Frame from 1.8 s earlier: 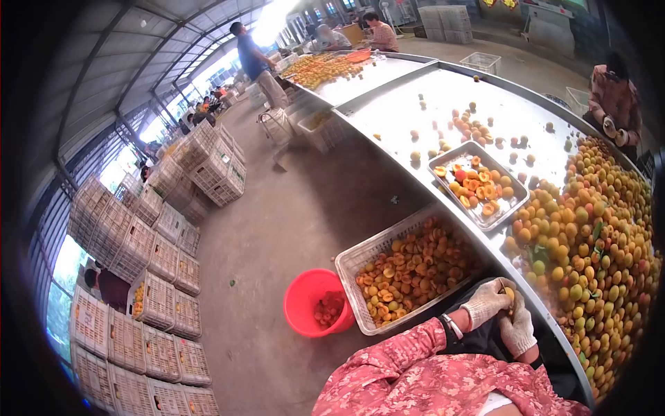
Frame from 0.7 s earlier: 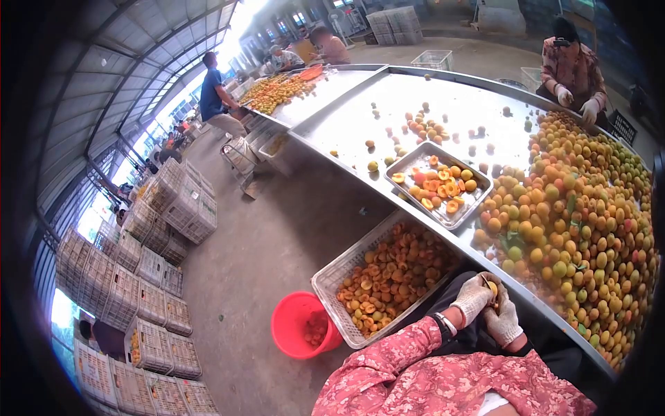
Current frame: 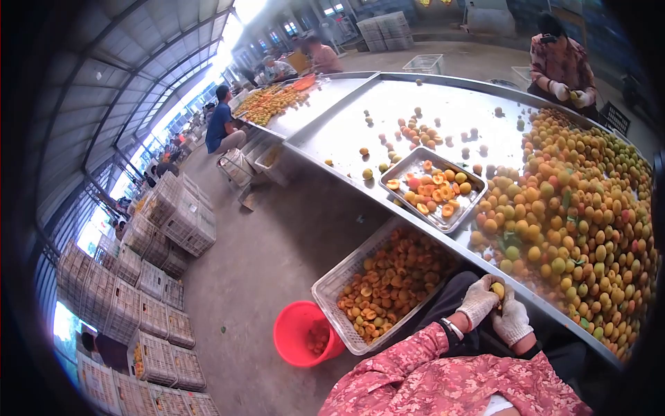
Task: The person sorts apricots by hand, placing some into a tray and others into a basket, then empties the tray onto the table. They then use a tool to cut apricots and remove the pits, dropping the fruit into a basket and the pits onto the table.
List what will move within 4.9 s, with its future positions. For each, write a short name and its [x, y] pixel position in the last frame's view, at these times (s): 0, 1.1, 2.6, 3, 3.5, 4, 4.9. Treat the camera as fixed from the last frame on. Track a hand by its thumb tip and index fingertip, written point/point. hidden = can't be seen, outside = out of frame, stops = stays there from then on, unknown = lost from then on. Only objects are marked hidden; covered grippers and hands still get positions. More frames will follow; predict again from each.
red-handled pitting knife: hidden [521, 303] [537, 292] [568, 288] [571, 287] [570, 297] [551, 310]
yellow apricot: [497, 291] [513, 287] [514, 307] [514, 307] [521, 309] [530, 316] [521, 324]
left hand: [498, 295]/[501, 283] [503, 292]/[511, 270] [514, 290]/[523, 294] [515, 290]/[521, 292] [524, 295]/[528, 289] [533, 321]/[537, 307] [530, 317]/[531, 318]
right hand: [493, 310]/[506, 281] [514, 304]/[526, 280] [527, 300]/[526, 295] [563, 277]/[562, 271] [558, 277]/[566, 266] [577, 279]/[574, 283] [538, 313]/[544, 303]

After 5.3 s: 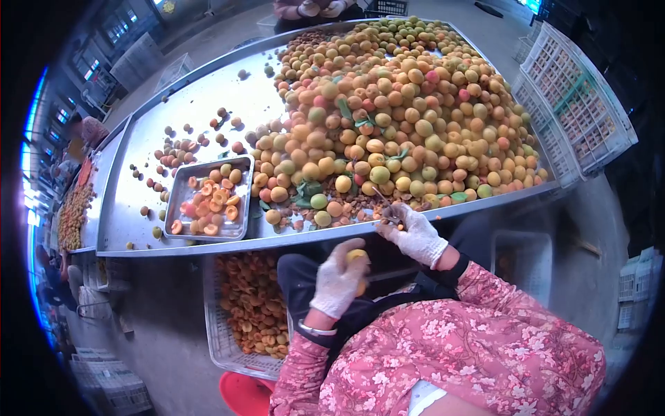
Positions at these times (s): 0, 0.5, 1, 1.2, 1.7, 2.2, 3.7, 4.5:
red-handled pitting knife: [392, 214] [404, 253] [418, 214] [439, 197] [405, 190] [403, 195] stops
left hand: [361, 258]/[361, 246] [252, 243]/[245, 234] [299, 139]/[287, 128] [316, 135]/[302, 121] [354, 157]/[334, 139] [264, 194]/[254, 171] [215, 194]/[202, 190] [205, 213]/[204, 212]
right hand: [380, 227]/[386, 214] [390, 250]/[386, 256] [409, 227]/[408, 225] [427, 201]/[427, 202] [403, 202]/[411, 198] stops

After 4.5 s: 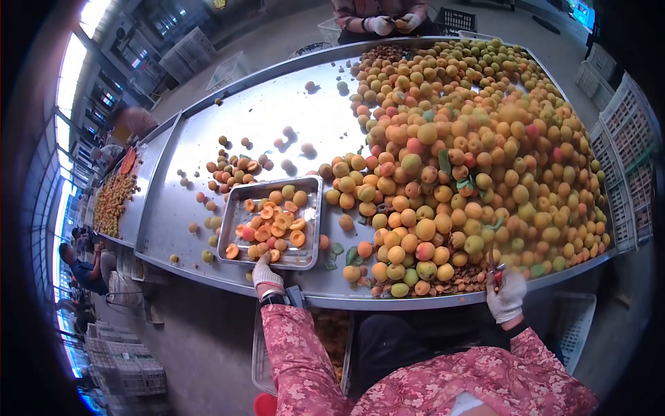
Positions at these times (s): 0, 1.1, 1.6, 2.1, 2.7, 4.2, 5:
rectangular metal tray: [271, 223] [270, 232] [233, 325] [230, 349] [227, 365] [266, 265] [312, 270]
red-handled pitting knife: [495, 276] [497, 275] [497, 280] [496, 281] [497, 282] [501, 280] [414, 315]
batch of apricot halves: [270, 225] [269, 234] [231, 330] [278, 372] hidden hidden hidden
left hand: [267, 251]/[265, 247] [260, 255]/[265, 249] [213, 354]/[223, 339] [235, 380]/[225, 377] [232, 395]/[219, 392] [245, 300]/[251, 289] [294, 283]/[301, 272]
right hand: [492, 276]/[499, 280] [490, 276]/[499, 280] [489, 277]/[499, 279] [490, 279]/[496, 274] [491, 278]/[498, 274] [486, 279]/[495, 273] [362, 316]/[341, 303]

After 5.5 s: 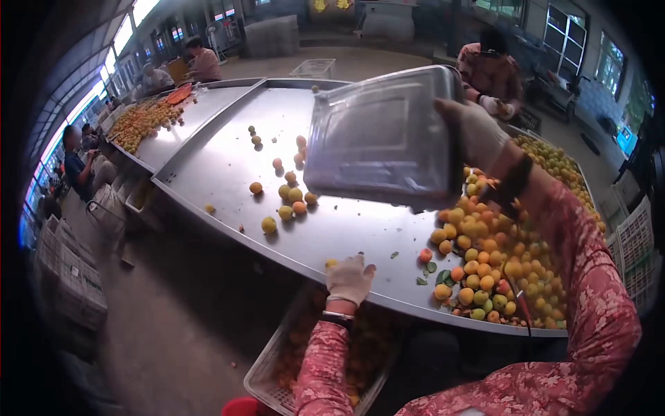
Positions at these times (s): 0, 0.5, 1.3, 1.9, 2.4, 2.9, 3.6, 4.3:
rectangular metal tray: [382, 140] [238, 164] [265, 176] [421, 128] [310, 137] [379, 171] [352, 99] [454, 188]
right hand: [437, 102]/[430, 108] [257, 128]/[256, 136] [286, 141]/[287, 147] [444, 87]/[441, 91] [329, 106]/[332, 114] [419, 148]/[413, 153] [387, 88]/[376, 91] [497, 177]/[487, 178]

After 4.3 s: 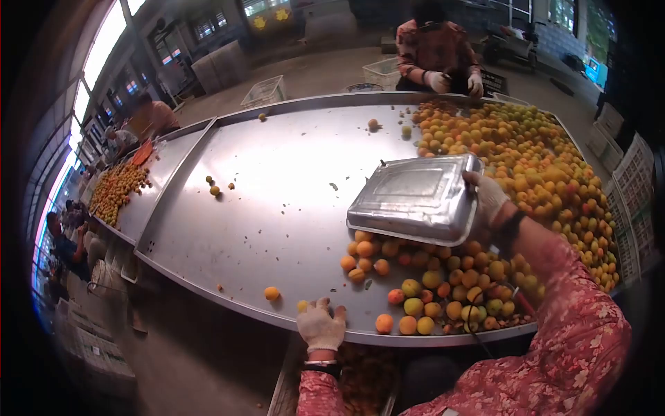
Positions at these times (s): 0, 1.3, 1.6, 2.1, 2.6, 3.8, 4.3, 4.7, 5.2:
rectangular metal tray: [414, 200] [523, 224] [523, 224] [529, 228] [533, 230] [525, 231] stops
small yellow apricot piece: hidden hidden [400, 212] [339, 370] hidden hidden hidden hidden hidden
left hand: [342, 310]/[328, 302] [409, 219]/[416, 209] [399, 213]/[402, 206] [332, 370]/[324, 360] [366, 258]/[345, 246] [407, 234]/[391, 220] [436, 242]/[430, 235] [491, 278]/[488, 272] [437, 222]/[413, 206]
right hand: [462, 175]/[450, 178] [579, 237]/[564, 236] [579, 238]/[565, 237] [579, 238]/[566, 234] [589, 235]/[571, 230] [583, 245]/[564, 243] stops

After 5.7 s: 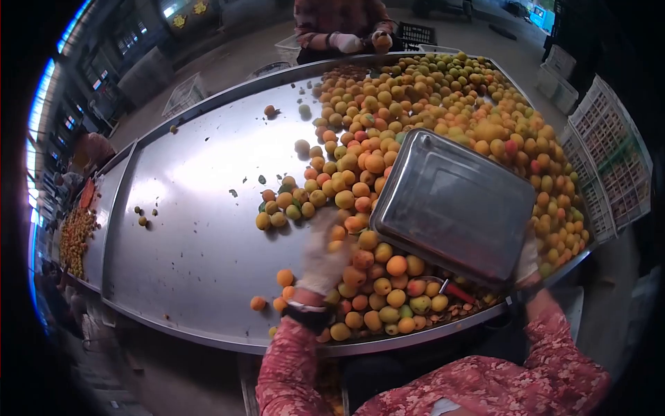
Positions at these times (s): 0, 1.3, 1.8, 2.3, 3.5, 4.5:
left hand: [352, 241]/[338, 214] [278, 250]/[269, 233] [327, 279]/[316, 267] [422, 293]/[415, 274] [317, 322]/[306, 312] [344, 302]/[337, 298]

